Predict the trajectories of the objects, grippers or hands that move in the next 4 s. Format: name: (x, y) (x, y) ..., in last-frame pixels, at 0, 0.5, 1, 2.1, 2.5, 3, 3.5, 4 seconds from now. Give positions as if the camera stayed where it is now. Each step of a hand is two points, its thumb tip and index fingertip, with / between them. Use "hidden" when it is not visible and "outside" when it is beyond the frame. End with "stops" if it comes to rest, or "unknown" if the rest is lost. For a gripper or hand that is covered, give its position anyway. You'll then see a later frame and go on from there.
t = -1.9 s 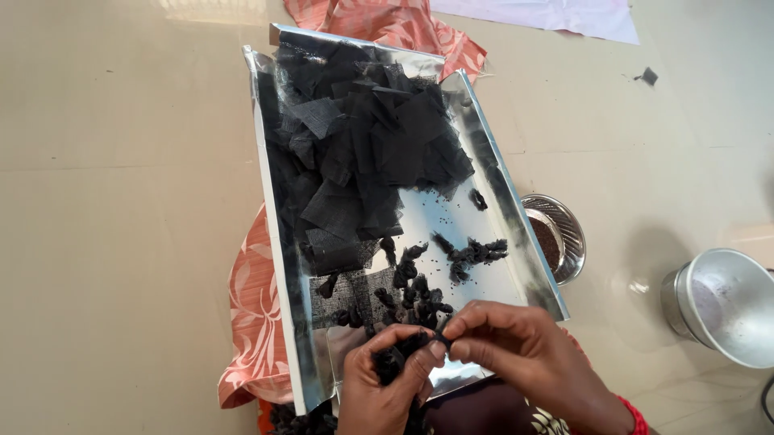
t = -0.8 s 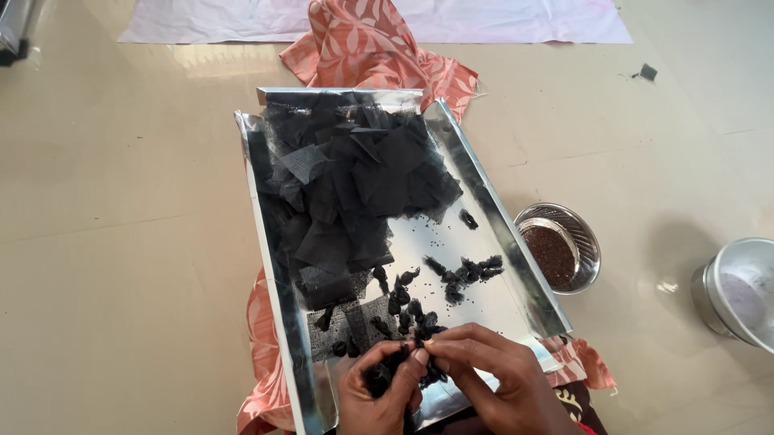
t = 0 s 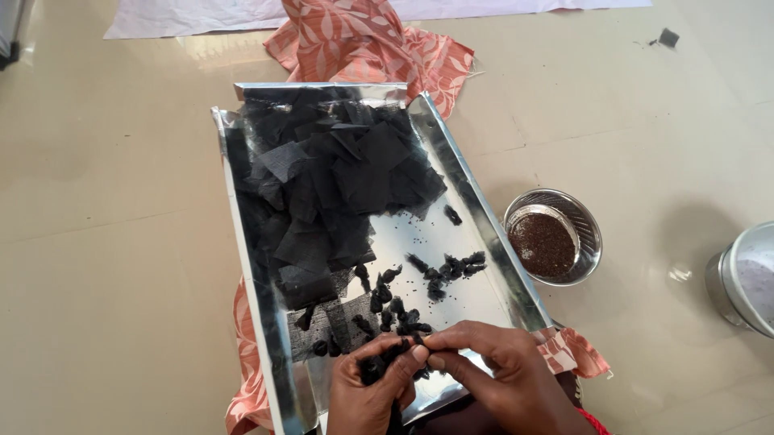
garland of black cloth bundles: (377, 365) (373, 359) (383, 373) (393, 369) (394, 366) (374, 355) (357, 372) (404, 384)
left hand: (420, 348)/(418, 346) (409, 351)/(405, 346) (424, 358)/(420, 348) (426, 363)/(429, 357) (424, 357)/(423, 351) (401, 345)/(409, 338) (393, 360)/(402, 355) (445, 381)/(446, 371)
right hand: (438, 365)/(425, 346) (431, 391)/(405, 339) (454, 407)/(445, 409) (458, 377)/(442, 371) (487, 387)/(481, 402) (452, 380)/(425, 360) (590, 335)/(592, 328) (473, 412)/(425, 361)

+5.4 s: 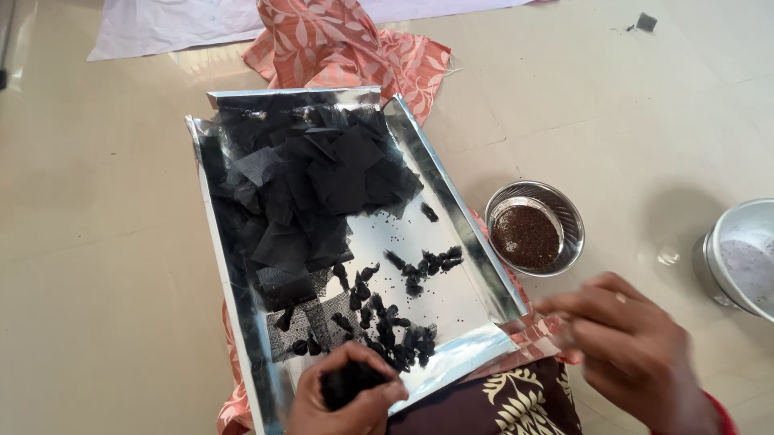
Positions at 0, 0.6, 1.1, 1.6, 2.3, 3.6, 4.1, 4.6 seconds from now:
garland of black cloth bundles: (347, 383) (395, 396) (345, 368) (345, 373) (338, 364) (383, 402) outside outside
small black cloth bundle: (429, 262) (423, 264) (393, 326) (374, 347) (383, 337) (438, 293) (427, 308) (424, 306)
left hand: (385, 388)/(379, 378) (422, 398)/(420, 393) (380, 351)/(387, 346) (381, 353)/(387, 340) (369, 353)/(370, 350) (411, 395)/(410, 400) outside outside
right hand: (569, 336)/(571, 333) (447, 278)/(428, 261) (411, 336)/(398, 328) (396, 358)/(389, 347) (406, 350)/(389, 329) (446, 306)/(434, 287) (435, 314)/(422, 294) (395, 333)/(394, 323)

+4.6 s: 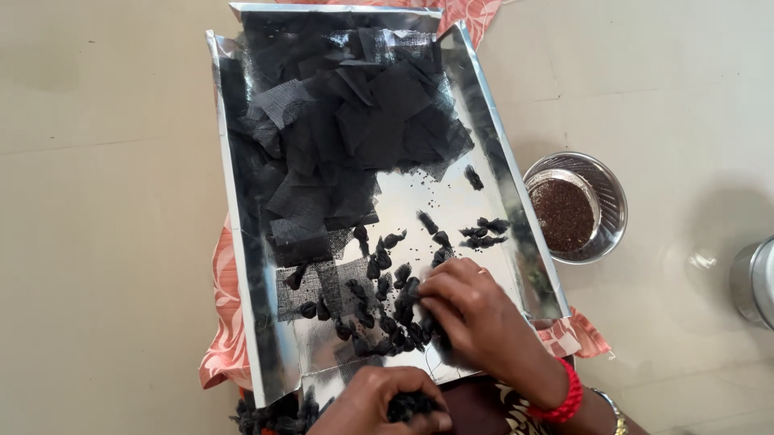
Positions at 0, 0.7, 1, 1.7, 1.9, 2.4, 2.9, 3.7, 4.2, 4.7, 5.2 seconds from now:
garland of black cloth bundles: (409, 406) (354, 344) (367, 352) (361, 344) (360, 343) (377, 349) (371, 347) (380, 354) (373, 343) (340, 353) (385, 385)
small black cloth bundle: (414, 290) (429, 308) (413, 323) (403, 325) hidden hidden hidden hidden hidden hidden hidden
left hand: (444, 430)/(433, 422) (384, 322)/(389, 323) (410, 336)/(415, 332) (398, 336)/(393, 333) (397, 338)/(392, 334) (411, 346)/(417, 339) (409, 337)/(406, 340) (415, 348)/(414, 340) (404, 337)/(417, 329) (372, 351)/(380, 344) (431, 387)/(437, 374)
right hand: (427, 303)/(426, 292) (446, 311)/(444, 303) (431, 332)/(427, 328) (419, 351)/(406, 304) (425, 345)/(415, 338) (437, 344)/(425, 338) (461, 313)/(453, 328) (479, 317)/(470, 300) (451, 381)/(415, 366) (613, 323)/(612, 326) (457, 417)/(440, 402)

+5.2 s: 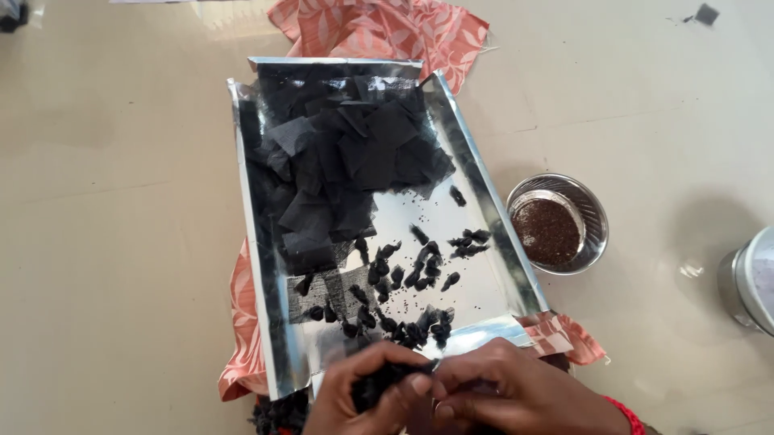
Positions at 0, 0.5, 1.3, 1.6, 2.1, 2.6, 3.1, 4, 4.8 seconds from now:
garland of black cloth bundles: (381, 382) (371, 373) (373, 384) (378, 408) (313, 401) (379, 417) (395, 407) (360, 347) (359, 344)
small black cloth bundle: (397, 277) (397, 277) (397, 277) (397, 277) (397, 277) (397, 277) (376, 291) (393, 342) (404, 329)
left hand: (422, 380)/(429, 369) (417, 371)/(418, 361) (410, 377)/(417, 369) (417, 423)/(411, 404) (366, 411)/(360, 395) (407, 425)/(404, 419) (423, 411)/(428, 406) (400, 338)/(402, 336) (397, 327)/(403, 321)
right hand: (451, 411)/(436, 401) (440, 382)/(400, 340) (457, 415)/(423, 395) (506, 389)/(497, 382) (632, 385)/(656, 406) (563, 310)/(534, 272) (410, 299)/(387, 284) (411, 333)/(409, 315) (421, 320)/(418, 313)

